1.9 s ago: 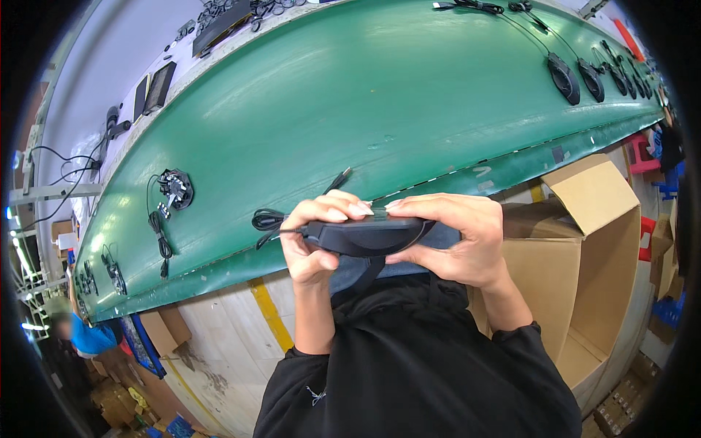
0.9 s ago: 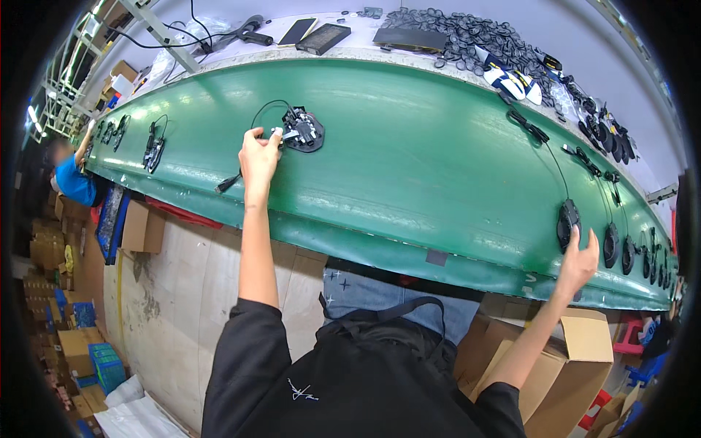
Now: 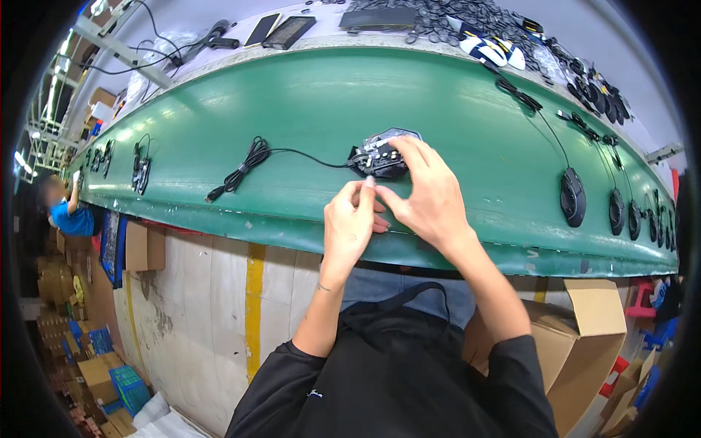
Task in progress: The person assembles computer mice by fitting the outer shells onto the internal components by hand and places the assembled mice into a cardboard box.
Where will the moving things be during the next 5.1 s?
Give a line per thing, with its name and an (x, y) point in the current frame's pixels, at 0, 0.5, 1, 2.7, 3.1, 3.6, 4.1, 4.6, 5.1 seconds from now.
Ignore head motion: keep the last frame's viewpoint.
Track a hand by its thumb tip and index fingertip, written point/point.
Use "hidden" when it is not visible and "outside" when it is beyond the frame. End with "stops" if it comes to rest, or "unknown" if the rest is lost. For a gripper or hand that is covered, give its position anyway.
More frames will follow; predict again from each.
wired mouse base with circuit board: (386, 154) (375, 189) (398, 198) (392, 193) (390, 191) (389, 186) (324, 166) (374, 195) (391, 208)
black mouse top shell: hidden hidden hidden hidden hidden hidden (496, 386) (568, 406) (490, 194)
left hand: (374, 180)/(374, 186) (375, 184)/(381, 151) (405, 198)/(383, 158) (405, 206)/(382, 160) (403, 200)/(390, 165) (371, 171)/(371, 150) (331, 151)/(338, 136) (378, 198)/(371, 161) (389, 204)/(387, 175)
right hand: (397, 176)/(397, 135) (401, 184)/(392, 174) (422, 198)/(428, 181) (399, 217)/(414, 183) (404, 225)/(408, 207) (452, 256)/(463, 238) (498, 393)/(503, 391) (567, 402)/(578, 403) (507, 181)/(524, 192)

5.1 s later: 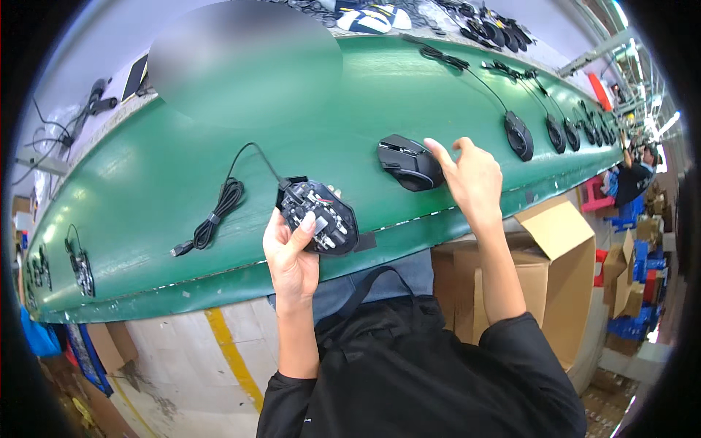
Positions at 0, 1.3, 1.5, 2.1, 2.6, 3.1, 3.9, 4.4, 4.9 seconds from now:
wired mouse base with circuit board: (319, 216) (319, 228) (324, 229) (326, 248) (347, 237) (341, 233) (336, 239) (328, 248) (326, 234)
black mouse top shell: (411, 162) (322, 223) (325, 224) (327, 243) (349, 234) (343, 229) (337, 234) (331, 250) (326, 228)
left hand: (314, 214)/(302, 184) (306, 217)/(302, 187) (314, 223)/(308, 189) (287, 241)/(301, 198) (304, 236)/(311, 203) (298, 225)/(308, 176) (345, 244)/(315, 207) (267, 266)/(278, 221) (273, 225)/(288, 183)
right hand: (424, 145)/(444, 148) (333, 257)/(324, 209) (332, 251)/(335, 193) (347, 272)/(347, 208) (362, 277)/(355, 215) (347, 267)/(341, 215) (340, 249)/(347, 206) (357, 280)/(358, 221) (334, 263)/(328, 204)

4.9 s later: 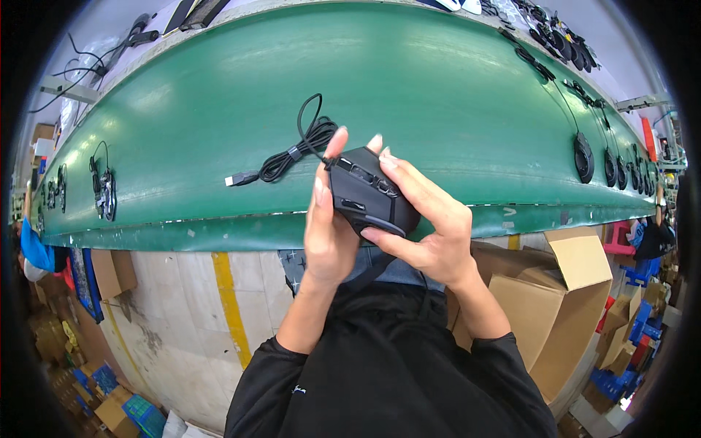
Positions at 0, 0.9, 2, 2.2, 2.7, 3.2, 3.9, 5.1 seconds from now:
wired mouse base with circuit board: (372, 197) (368, 195) (374, 211) (369, 235) (376, 203) (368, 206) (373, 193) (402, 225)
black mouse top shell: (373, 192) (368, 191) (375, 205) (373, 231) (377, 197) (371, 192) (376, 183) (403, 229)
left hand: (319, 174)/(343, 135) (313, 167)/(354, 129) (324, 251)/(329, 171) (357, 276)/(339, 193) (371, 209)/(345, 177) (343, 205)/(331, 166) (340, 195)/(331, 138) (412, 257)/(405, 210)
right hand: (371, 231)/(382, 167) (365, 231)/(388, 163) (408, 226)/(398, 193) (415, 198)/(380, 222) (392, 216)/(397, 186) (382, 218)/(400, 167) (397, 207)/(405, 166) (412, 244)/(429, 201)

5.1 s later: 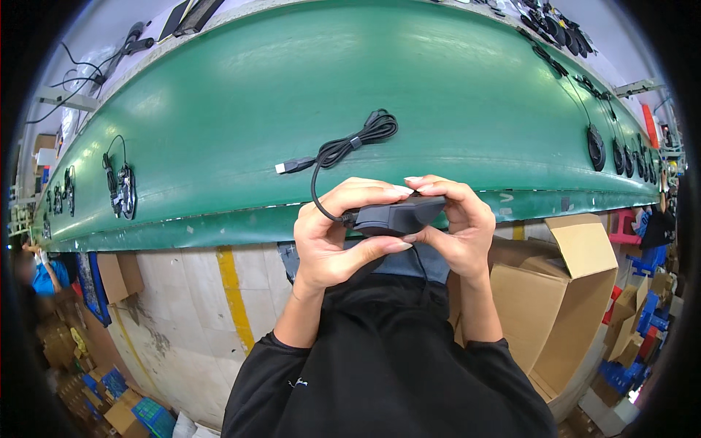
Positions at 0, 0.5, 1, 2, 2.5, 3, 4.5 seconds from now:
wired mouse base with circuit board: (396, 214) (393, 212) (417, 168) (593, 135) stops
black mouse top shell: (398, 218) (395, 211) (421, 162) (594, 134) stops
left hand: (405, 243)/(394, 197) (389, 211)/(384, 183) (358, 137)/(392, 134) (402, 203)/(387, 230) (402, 209)/(388, 239) (396, 236)/(381, 249) (314, 62)/(367, 71)
right hand: (407, 233)/(421, 189) (403, 245)/(419, 194) (438, 183)/(443, 141) (438, 19)/(446, 5) outside (518, 3)/outside (503, 3)/(512, 7)

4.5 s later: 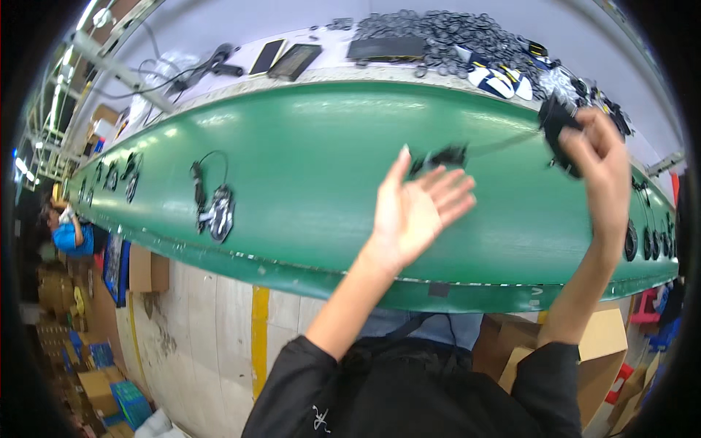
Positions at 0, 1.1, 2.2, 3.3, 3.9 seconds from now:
wired mouse base with circuit board: (562, 134) (441, 279) (420, 264) stops
left hand: (413, 152)/(451, 167) (418, 242)/(433, 207) (427, 263)/(408, 209) (411, 270)/(413, 212) (413, 262)/(412, 210)
right hand: (570, 130)/(575, 133) (451, 255)/(458, 231) (430, 274)/(437, 262) (426, 278)/(435, 265) (425, 278)/(435, 265)

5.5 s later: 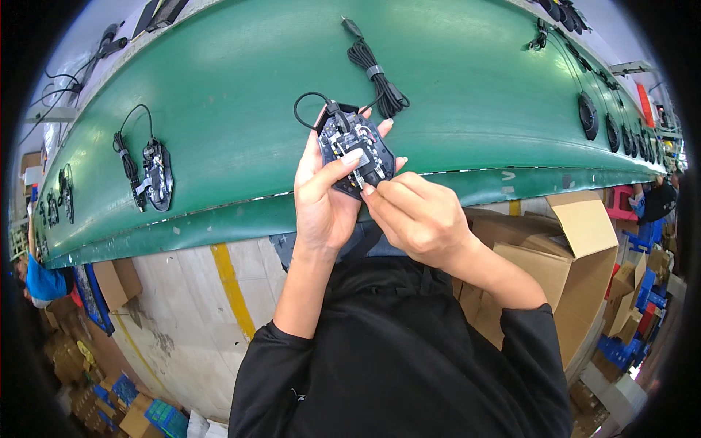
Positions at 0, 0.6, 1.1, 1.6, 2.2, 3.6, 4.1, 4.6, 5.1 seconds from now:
wired mouse base with circuit board: (356, 151) (365, 78) (369, 185) (306, 164) (312, 167) (319, 162) (306, 173) (287, 193) (288, 196)
black mouse top shell: hidden hidden hidden hidden (528, 295) (321, 157) (308, 168) (290, 192) (294, 183)
left hand: (358, 153)/(344, 103) (380, 96)/(372, 13) (375, 199)/(377, 127) (324, 151)/(307, 101) (322, 156)/(304, 109) (264, 136)/(313, 97) (283, 172)/(284, 108) (208, 188)/(236, 156) (276, 220)/(245, 161)
right hand: (382, 201)/(377, 192) outside/(354, 1) (539, 187)/(540, 172) (484, 306)/(498, 303) (521, 302)/(536, 297) (317, 193)/(320, 128) (314, 204)/(329, 110) (307, 240)/(319, 169) (311, 213)/(315, 145)

